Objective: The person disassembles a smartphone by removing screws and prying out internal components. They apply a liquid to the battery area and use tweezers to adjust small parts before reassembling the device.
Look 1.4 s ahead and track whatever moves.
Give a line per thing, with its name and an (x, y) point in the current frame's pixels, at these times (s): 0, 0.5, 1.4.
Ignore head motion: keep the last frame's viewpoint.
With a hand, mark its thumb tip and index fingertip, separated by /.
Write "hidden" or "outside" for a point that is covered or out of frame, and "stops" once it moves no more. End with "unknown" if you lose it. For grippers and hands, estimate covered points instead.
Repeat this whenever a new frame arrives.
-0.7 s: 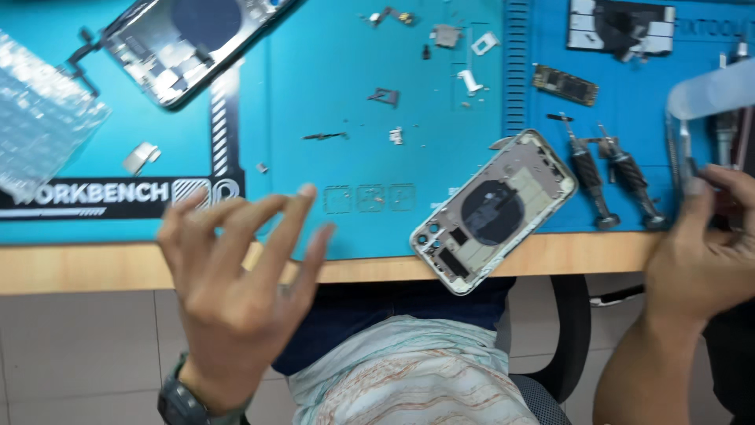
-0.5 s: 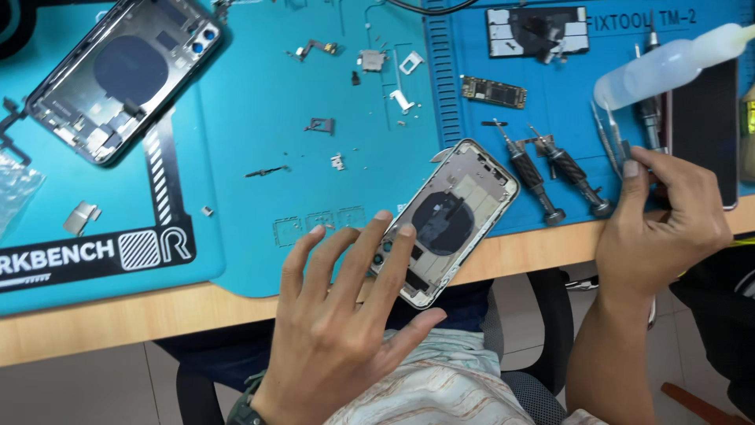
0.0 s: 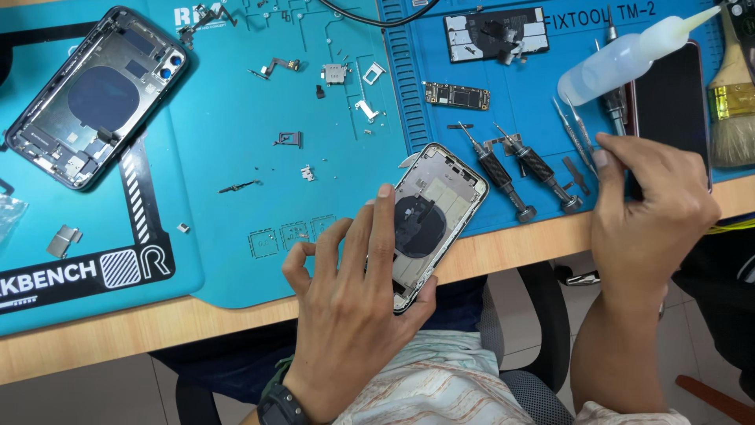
white phone back housing: (422, 227) (411, 221) (342, 124)
metal tweezers: (584, 145) (555, 172) (490, 233)
left hand: (429, 281)/(387, 202) (411, 295)/(342, 213) (285, 189)/(342, 133)

